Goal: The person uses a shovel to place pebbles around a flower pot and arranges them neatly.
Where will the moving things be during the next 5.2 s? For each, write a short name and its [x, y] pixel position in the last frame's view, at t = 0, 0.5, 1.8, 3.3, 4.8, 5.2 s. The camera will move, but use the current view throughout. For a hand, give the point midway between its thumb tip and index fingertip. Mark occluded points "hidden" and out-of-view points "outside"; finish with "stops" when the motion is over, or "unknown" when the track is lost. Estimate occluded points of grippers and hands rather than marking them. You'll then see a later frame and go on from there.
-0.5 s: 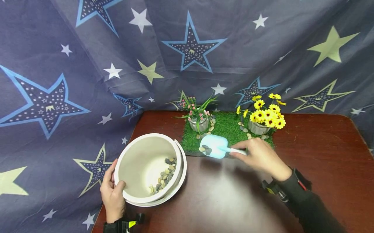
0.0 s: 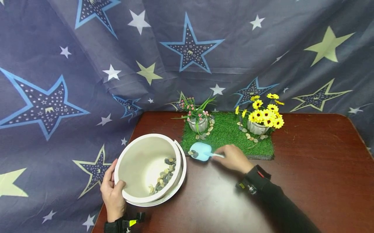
light blue plastic shovel: [202, 152] [193, 145] [193, 141] [192, 145] [191, 133] [194, 134]
small scoopful of pebbles: [193, 153] [186, 143] [191, 138] [191, 141] hidden hidden
right hand: [211, 155] [199, 149] [201, 149] [199, 151] [196, 144] [199, 145]

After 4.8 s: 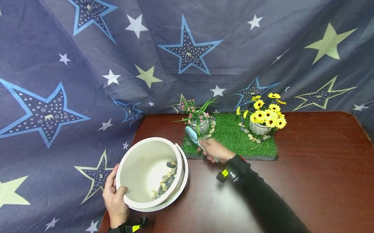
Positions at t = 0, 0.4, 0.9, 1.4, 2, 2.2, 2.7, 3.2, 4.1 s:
light blue plastic shovel: [192, 135] [195, 136] [194, 138] [194, 137] [194, 141] [191, 152] [187, 146] [188, 148] [193, 148]
right hand: [197, 146] [201, 147] [201, 149] [201, 148] [201, 152] [201, 158] [197, 154] [200, 156] [205, 155]

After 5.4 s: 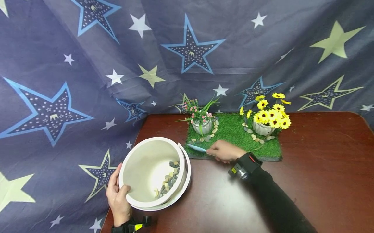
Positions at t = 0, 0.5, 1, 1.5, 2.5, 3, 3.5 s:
white plastic bucket: [154, 173] [154, 173] [154, 173] [154, 173] [144, 159] [144, 144] [145, 135]
light blue plastic shovel: [197, 148] [194, 146] [193, 147] [207, 144] [334, 112] [360, 107] [333, 127]
left hand: [124, 175] [124, 175] [124, 175] [123, 175] [116, 163] [117, 147] [119, 140]
right hand: [209, 155] [205, 153] [204, 154] [220, 156] [340, 131] [362, 124] [339, 138]

